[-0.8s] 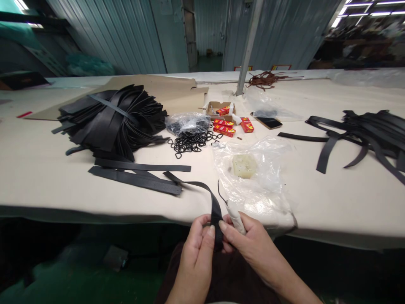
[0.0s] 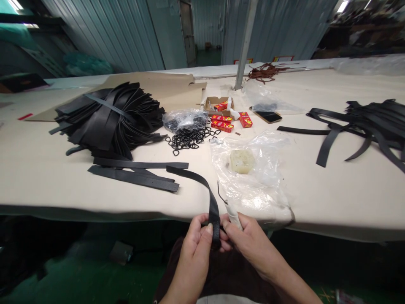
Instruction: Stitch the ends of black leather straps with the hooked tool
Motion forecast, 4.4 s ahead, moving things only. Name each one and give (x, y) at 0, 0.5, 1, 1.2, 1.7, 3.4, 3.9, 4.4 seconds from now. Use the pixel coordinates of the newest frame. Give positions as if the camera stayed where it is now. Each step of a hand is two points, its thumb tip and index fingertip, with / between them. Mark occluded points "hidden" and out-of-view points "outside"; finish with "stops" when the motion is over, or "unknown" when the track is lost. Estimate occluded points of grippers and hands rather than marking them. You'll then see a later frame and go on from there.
white-handled hooked tool: (234, 217) (230, 223) (228, 225) (228, 229) (224, 233) (253, 236) outside (298, 149)
black leather strap: (209, 189) (205, 190) (205, 191) (202, 190) (200, 191) (214, 209) (329, 201) (342, 144)
left hand: (214, 223)/(216, 217) (214, 233)/(223, 237) (213, 236)/(221, 242) (210, 237)/(220, 243) (208, 243)/(218, 252) (216, 246)/(214, 240) unknown
right hand: (219, 217)/(224, 233) (216, 227)/(219, 236) (214, 229)/(217, 237) (212, 232)/(214, 239) (208, 240)/(211, 244) (238, 248)/(246, 257) outside (276, 151)/(269, 158)

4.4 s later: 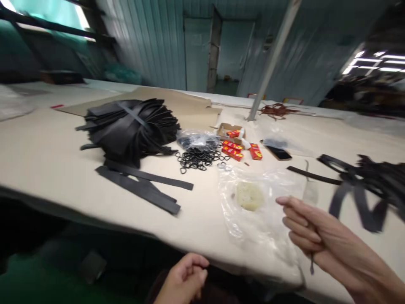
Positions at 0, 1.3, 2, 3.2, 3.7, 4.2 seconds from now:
white-handled hooked tool: (310, 203) (202, 154) (185, 170) (226, 302) (208, 287) (201, 252)
black leather strap: (152, 177) (141, 177) (137, 181) (159, 225) (172, 221) (173, 220)
small black metal ring: hidden hidden (176, 176) (207, 269) (190, 278) hidden
left hand: (209, 275)/(204, 271) (174, 185)/(178, 191) (174, 179)/(177, 189) (189, 259)/(194, 266) (183, 266)/(192, 266) (178, 275)/(189, 291)
right hand: (287, 200)/(278, 204) (197, 160)/(200, 160) (181, 174)/(182, 178) (223, 283)/(211, 271) (199, 284)/(192, 285) (184, 255)/(185, 264)

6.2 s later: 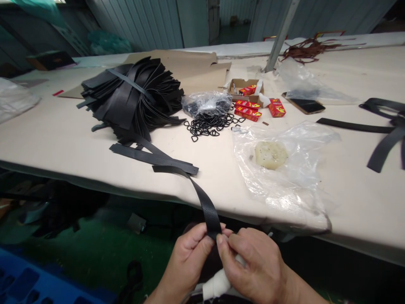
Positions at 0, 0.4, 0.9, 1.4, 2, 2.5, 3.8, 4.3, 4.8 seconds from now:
white-handled hooked tool: (218, 284) (232, 257) (233, 219) (229, 219) (217, 203) (203, 192) (218, 199) (225, 202) (369, 159)
black leather strap: (198, 188) (202, 188) (203, 188) (200, 188) (185, 180) (168, 176) (192, 171) (204, 166) (214, 156)
left hand: (217, 234)/(223, 225) (220, 232)/(226, 235) (217, 233)/(228, 242) (213, 232)/(222, 245) (198, 222)/(211, 224) (184, 214)/(199, 217) (207, 208)/(216, 207) (221, 205)/(221, 202) (229, 195)/(241, 185)
right hand: (222, 245)/(216, 246) (228, 235)/(219, 233) (215, 224)/(221, 234) (211, 225)/(216, 230) (197, 213)/(203, 216) (181, 204)/(191, 208) (207, 205)/(210, 209) (227, 204)/(219, 195) (348, 148)/(325, 149)

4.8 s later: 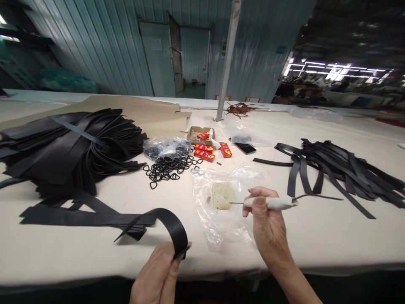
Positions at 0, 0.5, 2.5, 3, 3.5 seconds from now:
white-handled hooked tool: (269, 203) (253, 203) hidden hidden hidden
black leather strap: (163, 214) (168, 203) hidden hidden (174, 240)
left hand: (179, 259)/(189, 244) (183, 247)/(190, 238) unknown
right hand: (256, 197)/(248, 195) (239, 198)/(238, 197) unknown

